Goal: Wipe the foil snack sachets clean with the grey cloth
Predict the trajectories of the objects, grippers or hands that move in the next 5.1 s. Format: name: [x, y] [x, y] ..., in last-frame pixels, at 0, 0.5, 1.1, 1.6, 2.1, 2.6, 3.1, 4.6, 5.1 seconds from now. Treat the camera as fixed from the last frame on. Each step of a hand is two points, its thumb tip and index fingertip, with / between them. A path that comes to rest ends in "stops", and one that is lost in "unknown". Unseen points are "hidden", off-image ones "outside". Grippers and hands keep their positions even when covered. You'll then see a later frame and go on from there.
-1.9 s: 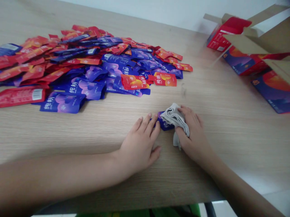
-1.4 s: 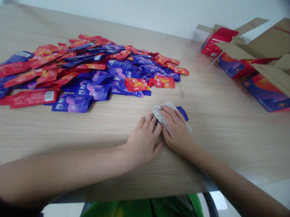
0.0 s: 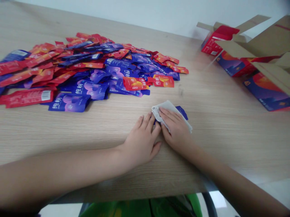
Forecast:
grey cloth: [168, 113] [173, 109] [173, 110] [164, 113] [161, 113] [163, 113] [166, 113] [173, 111] [173, 110]
right hand: [162, 124]/[155, 113] [172, 117]/[170, 105] [171, 120]/[170, 105] [163, 124]/[160, 110] [160, 127]/[156, 111] [162, 125]/[159, 110] [163, 124]/[161, 110] [169, 122]/[168, 107] [168, 121]/[168, 107]

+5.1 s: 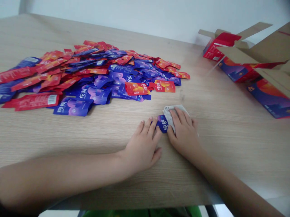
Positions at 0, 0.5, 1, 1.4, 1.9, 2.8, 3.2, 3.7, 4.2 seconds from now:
grey cloth: [175, 116] [166, 117] [164, 119] [167, 118] [179, 115] [180, 115] [172, 117] [175, 116] [179, 115]
right hand: [169, 126]/[169, 112] [165, 130]/[162, 115] [164, 132]/[160, 116] [166, 130]/[163, 115] [173, 125]/[173, 110] [173, 125]/[174, 110] [167, 129]/[166, 113] [171, 128]/[169, 113] [173, 125]/[173, 110]

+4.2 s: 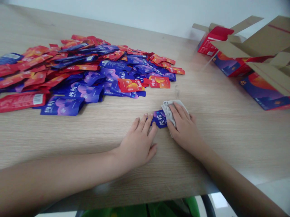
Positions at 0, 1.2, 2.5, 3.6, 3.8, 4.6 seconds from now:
grey cloth: [174, 111] [160, 116] [160, 115] [172, 110] [158, 115] [161, 115]
right hand: [168, 121]/[168, 106] [157, 130]/[155, 113] [157, 129]/[155, 112] [166, 121]/[167, 106] [158, 129]/[155, 112] [160, 127]/[157, 111]

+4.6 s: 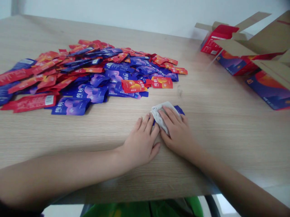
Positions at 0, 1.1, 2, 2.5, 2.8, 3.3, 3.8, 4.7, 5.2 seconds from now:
grey cloth: [164, 115] [167, 113] [172, 115] [172, 112] [175, 111] [177, 111] [176, 111] [177, 110] [168, 113]
right hand: [163, 127]/[160, 112] [164, 127]/[161, 110] [167, 126]/[166, 111] [166, 124]/[166, 109] [169, 121]/[170, 107] [169, 121]/[171, 107] [170, 121]/[172, 107] [171, 120]/[173, 105] [164, 125]/[164, 109]

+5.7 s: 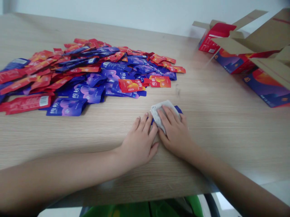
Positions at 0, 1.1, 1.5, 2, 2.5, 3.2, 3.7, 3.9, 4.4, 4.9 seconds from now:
grey cloth: [163, 113] [179, 108] [173, 109] [177, 108] [171, 110] [174, 109] [177, 109] [163, 113] [170, 111] [176, 109]
right hand: [160, 127]/[159, 110] [171, 117]/[173, 103] [167, 120]/[168, 105] [170, 118]/[172, 104] [165, 122]/[166, 107] [167, 120]/[168, 105] [170, 119]/[172, 104] [161, 128]/[159, 111] [167, 123]/[165, 108] [169, 120]/[170, 105]

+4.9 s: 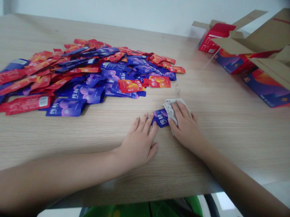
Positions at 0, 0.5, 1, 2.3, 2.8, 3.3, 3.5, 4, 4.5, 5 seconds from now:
grey cloth: [175, 109] [175, 109] [174, 109] [175, 109] [173, 109] [170, 110] [166, 112] [171, 109] [175, 107] [175, 108]
right hand: [168, 120]/[169, 105] [169, 119]/[170, 104] [168, 120]/[170, 105] [169, 119]/[171, 105] [166, 121]/[169, 106] [164, 123]/[165, 107] [163, 124]/[162, 108] [166, 120]/[167, 106] [170, 118]/[171, 104] [170, 118]/[172, 104]

